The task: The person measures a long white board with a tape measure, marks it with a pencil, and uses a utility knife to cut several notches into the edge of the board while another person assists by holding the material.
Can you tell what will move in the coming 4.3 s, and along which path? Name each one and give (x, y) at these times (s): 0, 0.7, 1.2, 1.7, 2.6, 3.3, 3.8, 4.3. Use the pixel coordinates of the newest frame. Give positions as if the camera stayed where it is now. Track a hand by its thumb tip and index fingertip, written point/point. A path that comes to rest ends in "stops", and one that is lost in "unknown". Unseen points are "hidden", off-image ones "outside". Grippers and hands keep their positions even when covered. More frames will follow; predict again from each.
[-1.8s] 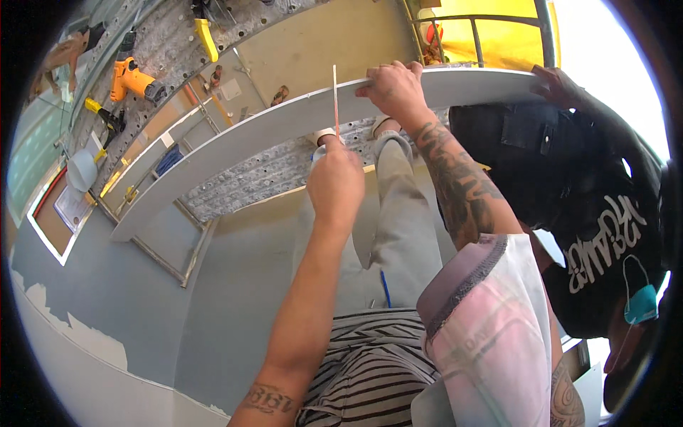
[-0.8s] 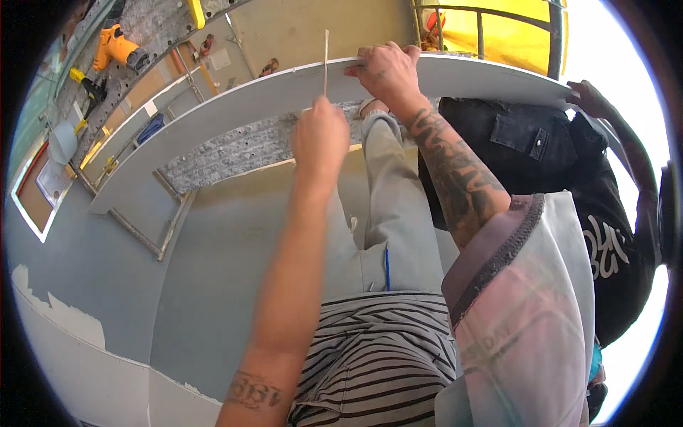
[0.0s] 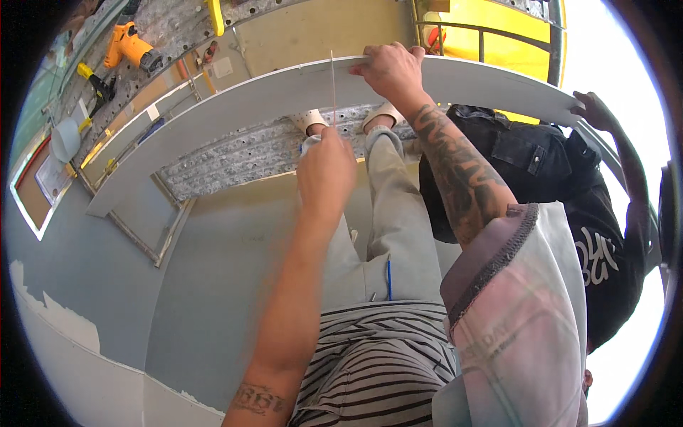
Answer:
long white board: (304, 89) (362, 89) (393, 81) (415, 78) (416, 76) (436, 78) stops
orange hacksaw blade: (334, 117) (316, 162) (488, 104) (490, 107) (490, 102) (488, 112) (482, 97) (503, 105)
left hand: (339, 134)/(330, 135) (316, 187)/(321, 194) (496, 113)/(479, 119) (495, 117)/(481, 123) (500, 114)/(486, 120) (495, 115)/(483, 120) (491, 104)/(478, 109) (509, 108)/(493, 115)
right hand: (354, 68)/(367, 62) (406, 71)/(410, 47) (520, 98)/(527, 83) (512, 93)/(520, 83) (511, 90)/(518, 82) (515, 96)/(520, 88) (511, 91)/(518, 82) (510, 89)/(516, 82)

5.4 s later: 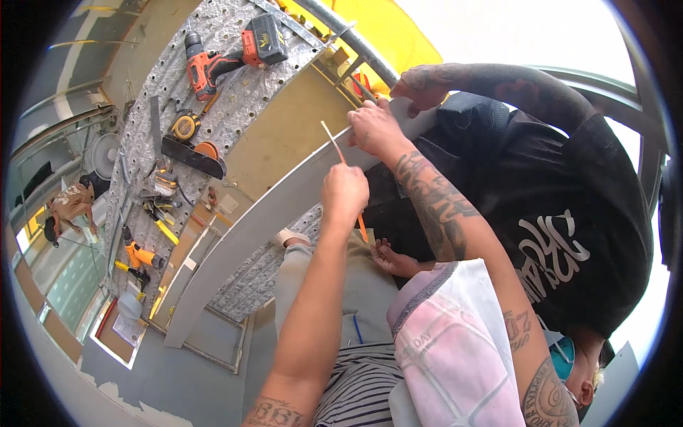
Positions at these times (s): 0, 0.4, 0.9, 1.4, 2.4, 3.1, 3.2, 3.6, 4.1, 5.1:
long white board: (277, 208) (280, 207) (278, 210) (272, 212) (277, 203) (256, 226) (244, 235) (263, 186) (303, 169) (294, 189)
orange hacksaw blade: (346, 173) (352, 177) (356, 185) (346, 251) (375, 128) (368, 125) (365, 119) (372, 94) (292, 128) (341, 124)
left hand: (355, 167)/(354, 183) (357, 173)/(355, 186) (359, 180)/(356, 193) (350, 264)/(347, 271) (398, 125)/(402, 134) (383, 113)/(386, 118) (378, 108)/(382, 113) (383, 79)/(384, 88) (298, 122)/(306, 126) (355, 114)/(365, 112)
right hand: (357, 136)/(361, 126) (364, 139)/(365, 129) (366, 135)/(369, 128) (360, 137)/(362, 128) (364, 119)/(363, 111) (354, 123)/(355, 120) (351, 117)/(352, 113) (384, 79)/(373, 60) (342, 115)/(343, 98) (345, 116)/(343, 115)

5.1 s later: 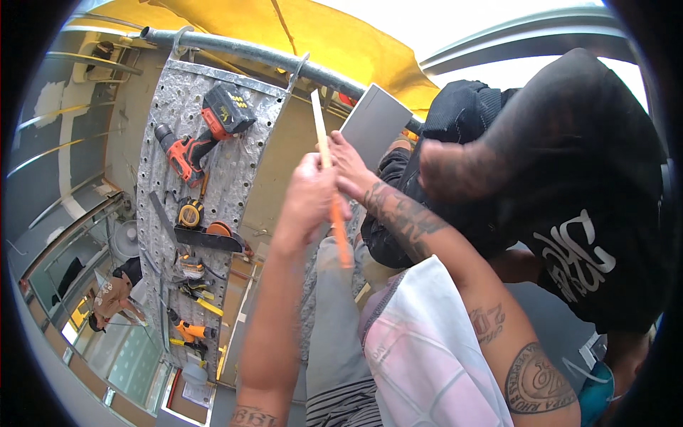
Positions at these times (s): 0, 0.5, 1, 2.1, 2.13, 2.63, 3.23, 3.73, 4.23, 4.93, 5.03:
long white board: (312, 240) (272, 252) (281, 247) (283, 223) (285, 219) (266, 211) (256, 211) stops
orange hacksaw blade: (329, 176) (293, 164) (307, 169) (361, 76) (366, 76) (337, 67) (303, 59) (303, 61) (302, 60) (296, 60) (293, 58)
left hand: (338, 161)/(348, 153) (308, 149)/(324, 144) (325, 182)/(324, 185) (285, 214)/(276, 210) (286, 213)/(276, 209) (265, 208)/(254, 206) (257, 205)/(246, 201) stops
right hand: (336, 152)/(334, 152) (315, 161)/(315, 161) (302, 164)/(312, 160) (380, 84)/(370, 70) (380, 82)/(369, 65) (350, 60)/(323, 39) (333, 68)/(311, 58) (329, 67)/(308, 57) (328, 65)/(308, 55) (323, 67)/(304, 58) (319, 67)/(308, 60)

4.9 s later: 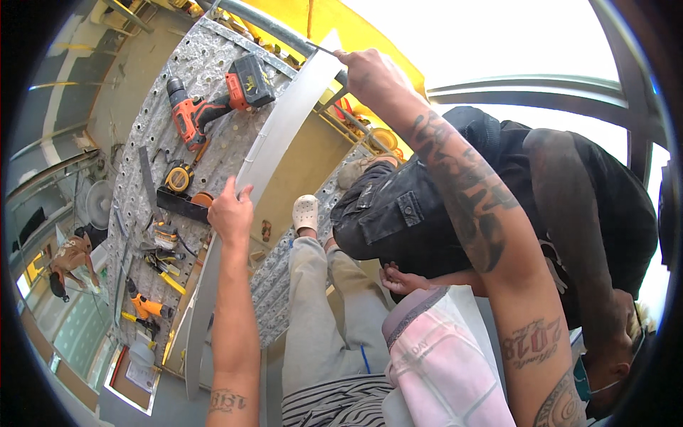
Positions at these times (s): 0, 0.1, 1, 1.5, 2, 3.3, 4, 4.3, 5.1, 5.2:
long white board: (246, 190) (249, 187) (251, 188) (250, 191) (258, 196) (268, 207) (263, 203) (265, 206) (265, 211) (262, 206)
orange hacksaw blade: (331, 53) (329, 50) (352, 66) (344, 66) (334, 54) (352, 63) (365, 77) (349, 62) (346, 67) (346, 77)
left hand: (248, 185)/(236, 180) (248, 183)/(237, 180) (251, 187)/(238, 176) (251, 188)/(235, 179) (259, 189)/(248, 181) (269, 192)/(261, 179) (267, 184)/(262, 170) stops
right hand: (354, 67)/(337, 53) (350, 66)/(340, 57) (369, 78)/(366, 77) (359, 75)/(357, 79) (346, 63)/(345, 69) (364, 74)/(364, 82) (384, 90)/(374, 81) (364, 72)/(363, 78) (361, 77)/(360, 82) (364, 85)/(363, 90)

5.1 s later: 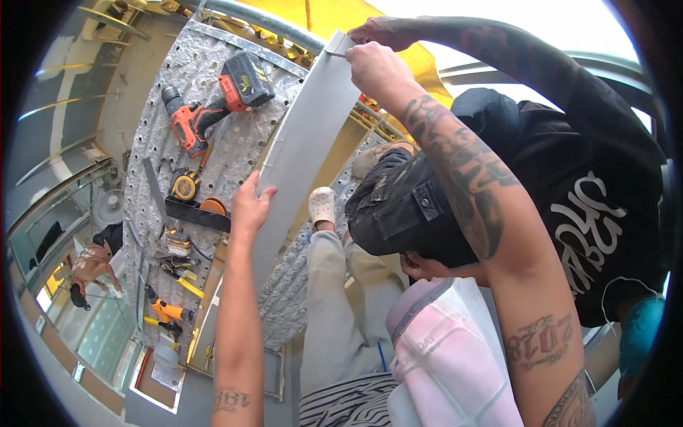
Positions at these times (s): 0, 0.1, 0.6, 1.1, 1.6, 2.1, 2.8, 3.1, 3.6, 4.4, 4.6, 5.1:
long white board: (272, 213) (267, 209) (266, 206) (268, 211) (261, 242) (266, 216) (256, 207) (253, 207) (255, 210) stops
orange hacksaw blade: (341, 56) (343, 66) (348, 66) (375, 192) (389, 291) (393, 299) (399, 314) (402, 312) (396, 314) (389, 314) (380, 312) (334, 277)
left hand: (271, 187)/(264, 174) (267, 188)/(261, 174) (267, 185)/(259, 172) (270, 180)/(263, 167) (279, 170)/(267, 158) (263, 166)/(261, 152) (245, 170)/(241, 160) (247, 172)/(238, 167) (250, 172)/(240, 169) (260, 176)/(247, 166) stops
right hand: (359, 65)/(359, 71) (363, 74)/(363, 79) (361, 75)/(360, 80) (387, 213)/(385, 211) (401, 285)/(396, 278) (408, 297)/(401, 291) (401, 313)/(395, 307) (404, 311)/(399, 307) (397, 311)/(391, 308) (395, 311)/(390, 309) (372, 303)/(367, 298) (316, 244)/(315, 229)

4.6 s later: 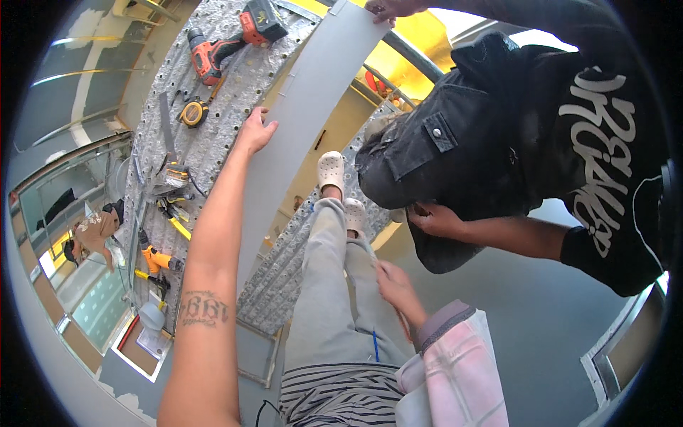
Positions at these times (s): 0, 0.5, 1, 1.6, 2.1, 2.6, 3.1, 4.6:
long white board: (272, 165) (271, 165) (275, 167) (254, 229) (254, 229) (254, 229) (254, 229) (269, 225)
orange hacksaw blade: (382, 272) (335, 229) (335, 229) (284, 312) (163, 270) (141, 259) stops
silver utility knife: (137, 171) (137, 171) (137, 171) (137, 171) (137, 171) (137, 171) (137, 171) (194, 258)
left hand: (274, 121)/(261, 110) (275, 120)/(265, 114) (276, 128)/(265, 118) (281, 338)/(287, 333) (167, 302)/(165, 297) (142, 270)/(140, 263) (161, 240)/(153, 230) (197, 264)/(207, 260)
right hand: (374, 265)/(370, 261) (321, 193)/(322, 181) (322, 200)/(322, 185) (299, 304)/(299, 291) (366, 291)/(365, 279) (256, 350)/(255, 341) (281, 331)/(281, 322) (279, 235)/(273, 227)

